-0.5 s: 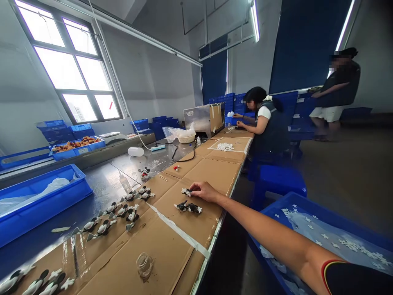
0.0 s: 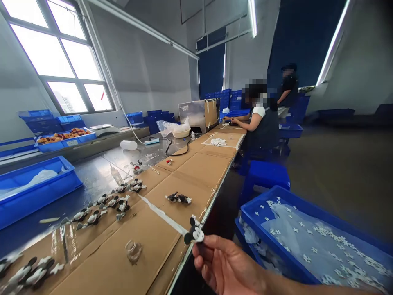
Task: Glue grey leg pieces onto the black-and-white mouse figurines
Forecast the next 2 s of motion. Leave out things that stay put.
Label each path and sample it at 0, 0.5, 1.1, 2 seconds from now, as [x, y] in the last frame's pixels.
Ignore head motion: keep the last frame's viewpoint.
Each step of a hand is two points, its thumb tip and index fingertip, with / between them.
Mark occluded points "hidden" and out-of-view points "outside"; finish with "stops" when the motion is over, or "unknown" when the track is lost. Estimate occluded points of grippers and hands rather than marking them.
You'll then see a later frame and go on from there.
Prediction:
black-and-white mouse figurine: [196, 234] outside outside outside
right hand: [201, 236]/[194, 243] outside outside outside

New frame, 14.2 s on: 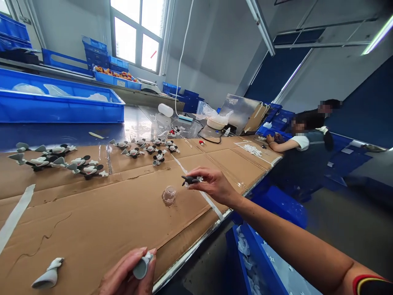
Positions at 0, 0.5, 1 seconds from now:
black-and-white mouse figurine: [192, 179] [231, 258] outside
right hand: [186, 188]/[185, 180] [228, 280]/[218, 244] outside

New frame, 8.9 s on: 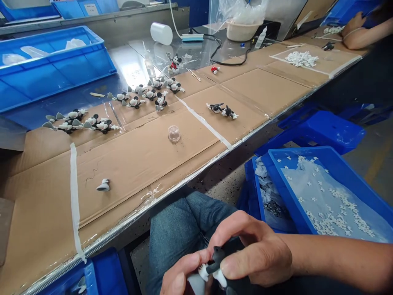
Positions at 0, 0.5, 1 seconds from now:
black-and-white mouse figurine: [222, 266] [224, 250] [196, 243]
grey leg piece: hidden [200, 272] [178, 235]
right hand: [230, 275]/[226, 273] [223, 280]/[215, 245] [193, 245]/[193, 243]

